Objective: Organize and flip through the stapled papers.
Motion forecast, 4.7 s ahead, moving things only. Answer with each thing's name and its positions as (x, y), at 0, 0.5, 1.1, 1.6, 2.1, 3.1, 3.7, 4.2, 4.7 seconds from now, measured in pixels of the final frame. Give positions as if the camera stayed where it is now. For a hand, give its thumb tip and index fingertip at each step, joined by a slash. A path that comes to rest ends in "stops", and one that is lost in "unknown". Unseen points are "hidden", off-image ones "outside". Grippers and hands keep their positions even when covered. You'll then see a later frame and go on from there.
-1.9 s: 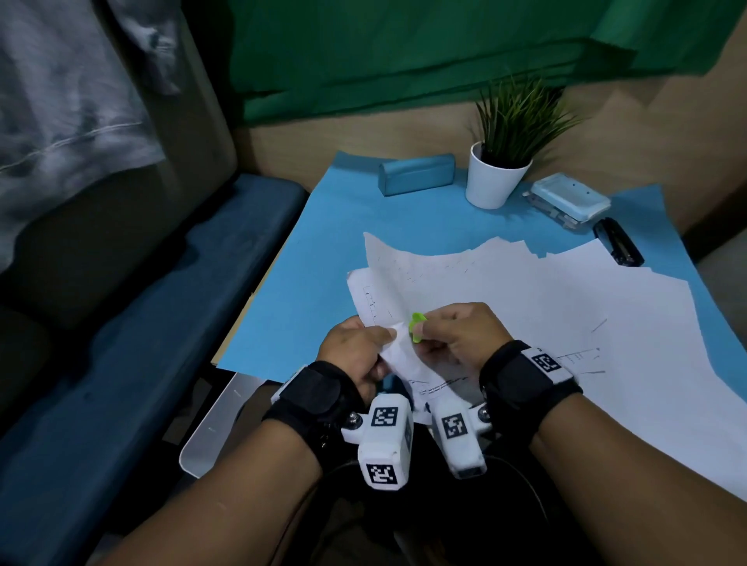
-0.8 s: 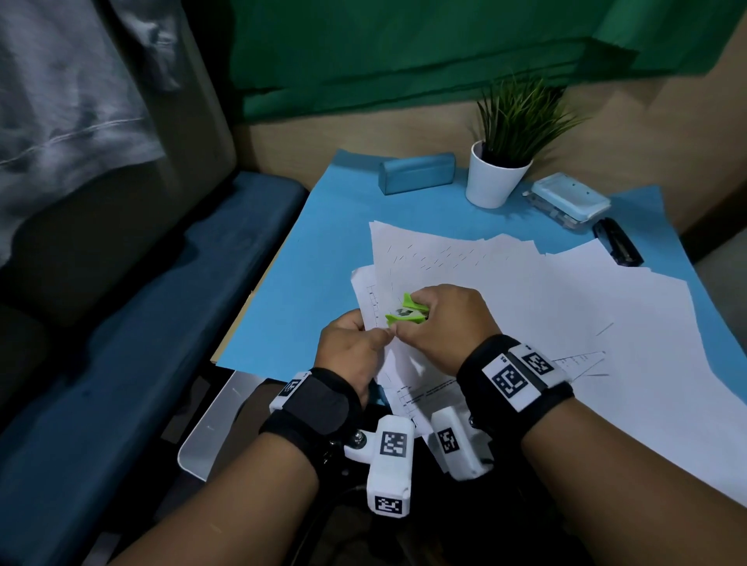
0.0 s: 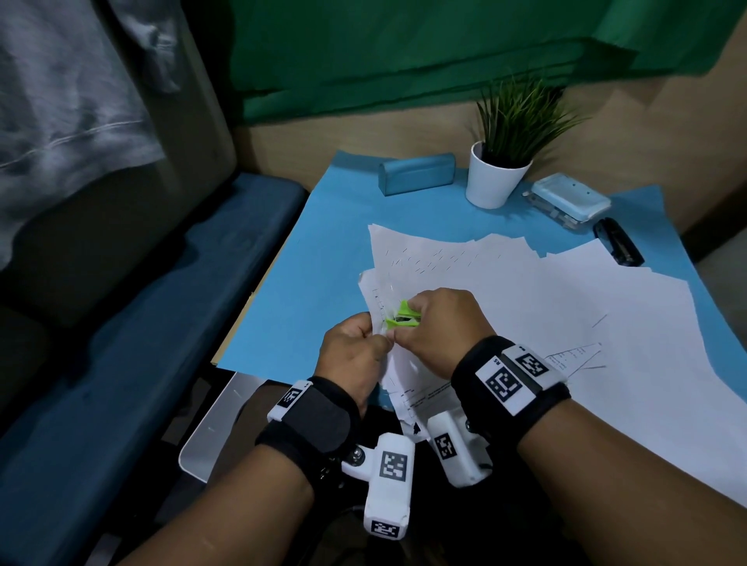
green staple remover: (405, 316) (415, 308) (430, 311) (393, 308) (386, 310) (400, 310) (403, 300) (394, 307) (394, 324)
stapled white papers: (476, 298) (482, 312) (485, 311) (464, 297) (462, 294) (459, 298) (456, 298) (446, 293) (439, 290)
left hand: (395, 338)/(404, 321) (382, 347)/(386, 340) (391, 326)/(398, 324) (376, 338)/(388, 308) (372, 347)/(386, 313) (372, 332)/(379, 323) (366, 326)/(369, 312) (359, 325)/(371, 313) (374, 347)/(384, 339)
right hand: (384, 326)/(421, 331) (408, 316)/(417, 324) (414, 327)/(422, 313) (378, 319)/(395, 311) (372, 319)/(393, 310) (396, 315)/(404, 322) (392, 314)/(399, 292) (382, 322)/(386, 305) (381, 334)/(411, 332)

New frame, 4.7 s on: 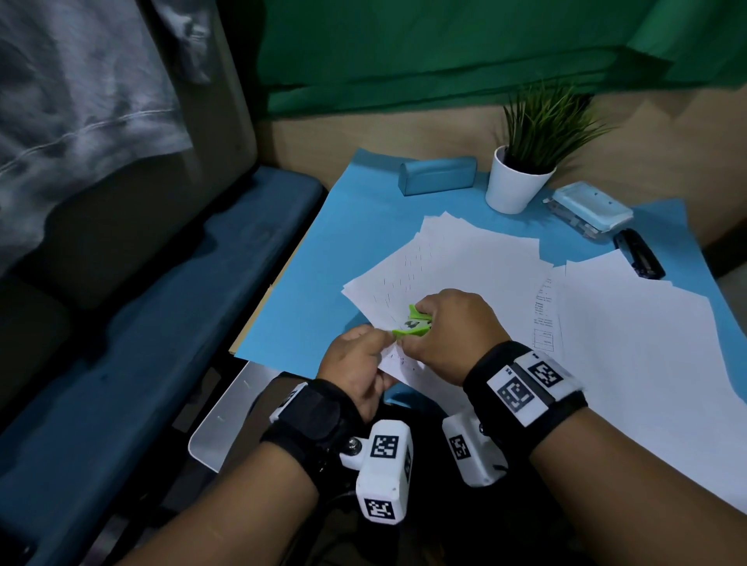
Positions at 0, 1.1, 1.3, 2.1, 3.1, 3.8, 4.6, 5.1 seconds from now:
green staple remover: (414, 323) (422, 324) (422, 320) (430, 316) (426, 323) (427, 323) (457, 317) (444, 332)
stapled white papers: (461, 292) (464, 291) (468, 292) (470, 290) (472, 290) (466, 294) (463, 304) (470, 308)
left hand: (392, 345)/(403, 338) (403, 345)/(419, 330) (396, 346)/(409, 336) (400, 334)/(392, 335) (412, 343)/(407, 360) (401, 349)/(397, 349) (390, 337)/(389, 325) (396, 350)/(399, 341)
right hand: (400, 333)/(431, 332) (403, 335)/(421, 335) (417, 329)/(426, 331) (418, 329)/(427, 321) (409, 335)/(424, 330) (422, 332)/(426, 332) (441, 332)/(451, 315) (428, 347)/(436, 327)

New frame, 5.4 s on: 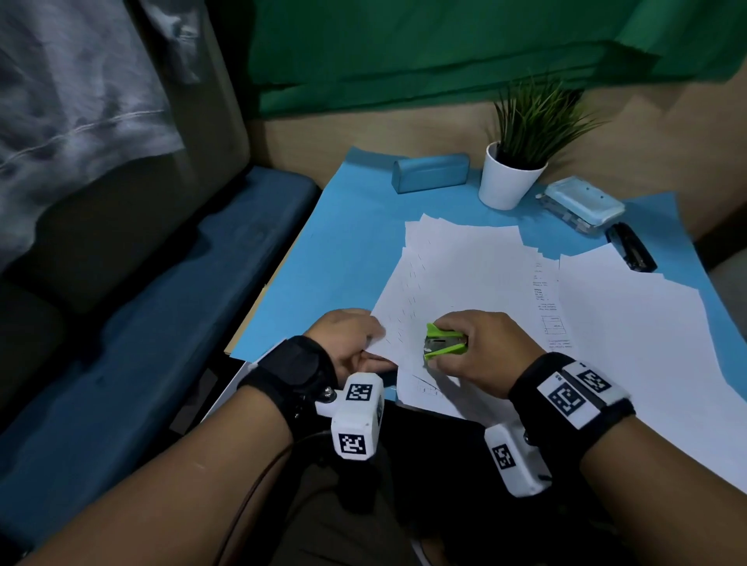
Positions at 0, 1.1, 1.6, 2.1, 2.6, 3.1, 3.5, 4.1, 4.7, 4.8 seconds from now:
green staple remover: (444, 342) (434, 350) (431, 345) (431, 343) (457, 322) (451, 327) (449, 326) (450, 328) (465, 312) (458, 314)
stapled white papers: (469, 303) (456, 283) (456, 281) (454, 275) (453, 280) (460, 273) stops
left hand: (381, 337)/(389, 331) (410, 374)/(430, 342) (407, 376)/(433, 345) (406, 370)/(434, 341) (407, 350)/(420, 329) (418, 345)/(434, 320) (418, 349)/(438, 323) (420, 348)/(440, 327) (417, 344)/(427, 327) (423, 330)/(426, 327)
right hand: (430, 360)/(433, 339) (421, 365)/(435, 354) (418, 357)/(452, 350) (417, 349)/(442, 346) (450, 331)/(456, 330) (435, 343)/(443, 319) (436, 339)/(446, 331) (434, 342)/(445, 333) (457, 321)/(460, 316) (444, 329)/(449, 311)

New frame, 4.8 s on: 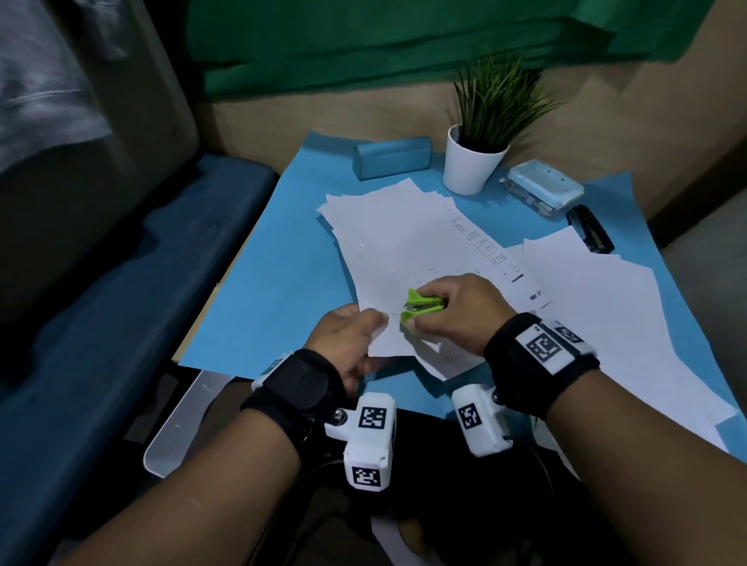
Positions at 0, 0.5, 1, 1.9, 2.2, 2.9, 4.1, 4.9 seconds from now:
green staple remover: (421, 306) (412, 312) (410, 315) (405, 311) (402, 311) (420, 293) (391, 307) (424, 298)
left hand: (386, 324)/(389, 321) (381, 338)/(400, 321) (382, 336)/(400, 323) (390, 334)/(391, 320) (389, 332)/(394, 320) (376, 338)/(375, 327) (373, 346)/(388, 318) (378, 313)/(370, 318)
right hand: (408, 322)/(412, 303) (396, 321)/(406, 301) (395, 328)/(406, 318) (395, 329)/(409, 320) (390, 327)/(410, 321) (415, 299)/(412, 302) (372, 317)/(389, 304) (415, 314)/(426, 304)

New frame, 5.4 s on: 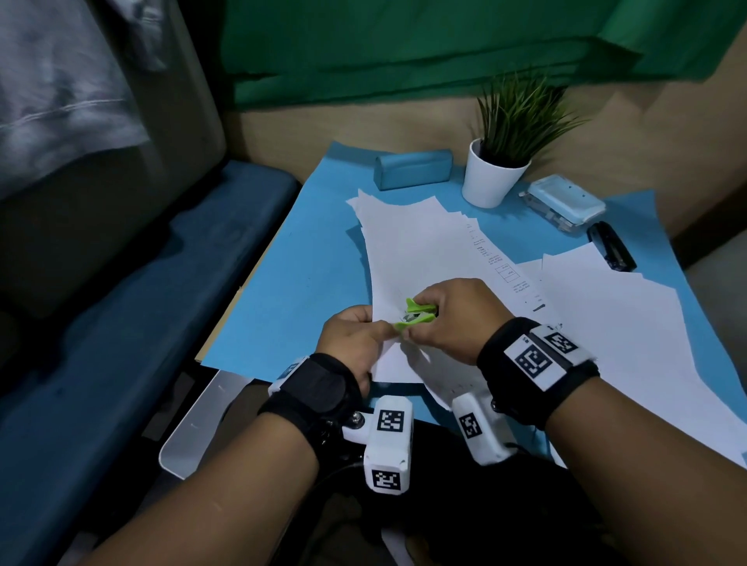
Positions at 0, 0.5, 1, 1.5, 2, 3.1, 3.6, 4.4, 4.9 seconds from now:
green staple remover: (419, 313) (417, 313) (416, 315) (441, 317) (422, 321) (410, 323) (416, 317) (422, 309) (416, 308)
left hand: (398, 340)/(399, 325) (398, 340)/(401, 325) (396, 336)/(397, 325) (407, 315)/(390, 316) (393, 345)/(400, 326) (386, 348)/(397, 331) (394, 342)/(401, 332) (389, 337)/(395, 324) (385, 342)/(402, 321)
right hand: (399, 328)/(412, 309) (399, 328)/(411, 306) (413, 323)/(413, 320) (429, 331)/(444, 324) (406, 335)/(414, 320) (404, 335)/(414, 332) (403, 331)/(417, 330) (406, 325)/(414, 307) (399, 320)/(414, 304)

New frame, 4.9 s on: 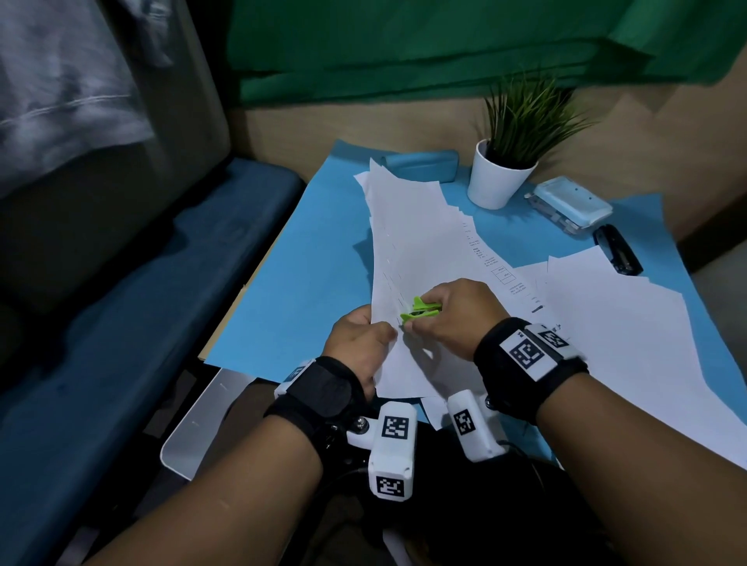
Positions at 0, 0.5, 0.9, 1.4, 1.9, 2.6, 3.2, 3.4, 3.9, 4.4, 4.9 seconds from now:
green staple remover: (421, 309) (436, 303) (436, 300) (416, 315) (413, 320) (426, 309) (418, 307) (418, 306) (440, 304) (419, 312) (417, 310)
stapled white papers: (444, 282) (432, 294) (434, 296) (444, 286) (450, 290) (441, 291) (450, 286) (449, 286) (440, 304) (442, 299) (449, 292)
left hand: (390, 343)/(406, 322) (384, 343)/(388, 334) (390, 335)/(391, 328) (397, 343)/(404, 321) (394, 342)/(400, 328) (400, 332)/(403, 324) (400, 340)/(413, 323) (397, 338)/(409, 324) (393, 327)/(389, 317) (393, 334)/(405, 317) (393, 332)/(404, 316)
right hand: (404, 321)/(419, 304) (430, 314)/(442, 317) (421, 317)/(431, 299) (399, 325)/(419, 315) (409, 327)/(419, 328) (412, 325)/(418, 304) (400, 317)/(414, 305) (400, 318)/(411, 307) (430, 316)/(442, 315) (401, 325)/(414, 308) (401, 319)/(419, 313)

